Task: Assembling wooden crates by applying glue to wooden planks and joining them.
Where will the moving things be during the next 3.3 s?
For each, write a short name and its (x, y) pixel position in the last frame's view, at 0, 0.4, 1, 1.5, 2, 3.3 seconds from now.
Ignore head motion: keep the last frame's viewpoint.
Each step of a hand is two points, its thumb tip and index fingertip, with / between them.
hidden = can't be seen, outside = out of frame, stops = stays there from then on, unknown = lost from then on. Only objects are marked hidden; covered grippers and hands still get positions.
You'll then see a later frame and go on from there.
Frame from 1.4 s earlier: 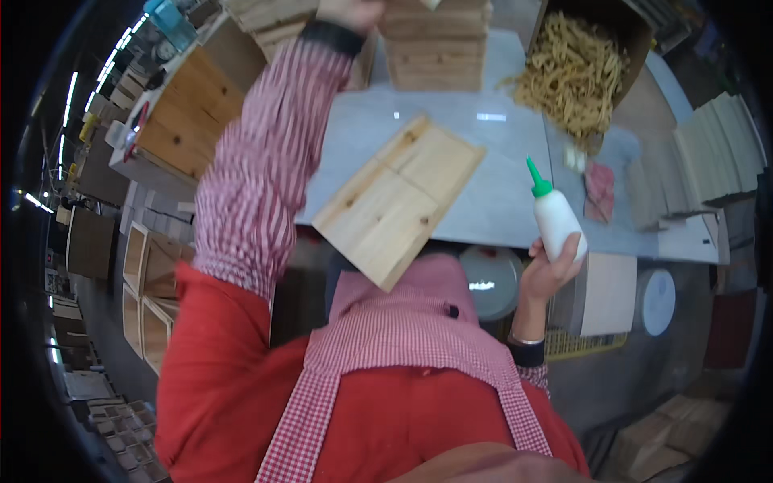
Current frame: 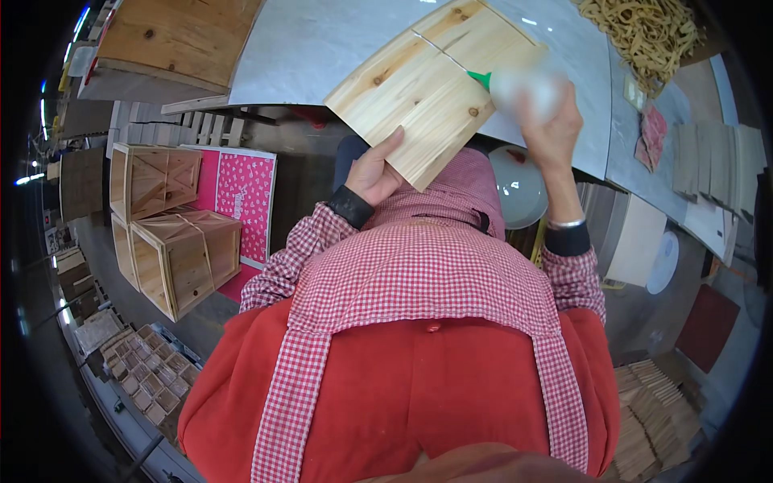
grooved light wooden panel: (432, 87) (445, 82) (454, 78) (448, 72) (448, 69) (407, 58)
white glue bottle with green nozzle: (522, 91) (577, 123) (589, 84) (535, 142) (503, 167) (604, 111)
left hand: (399, 130)/(410, 125) (393, 123)/(405, 117) (385, 121)/(399, 115) (397, 95)/(411, 87) (403, 93)/(415, 86) (351, 115)/(363, 100)
right hand: (520, 89)/(544, 80) (593, 123)/(590, 127) (605, 82)/(603, 93) (553, 137)/(558, 133) (520, 167)/(534, 153) (625, 122)/(616, 120)

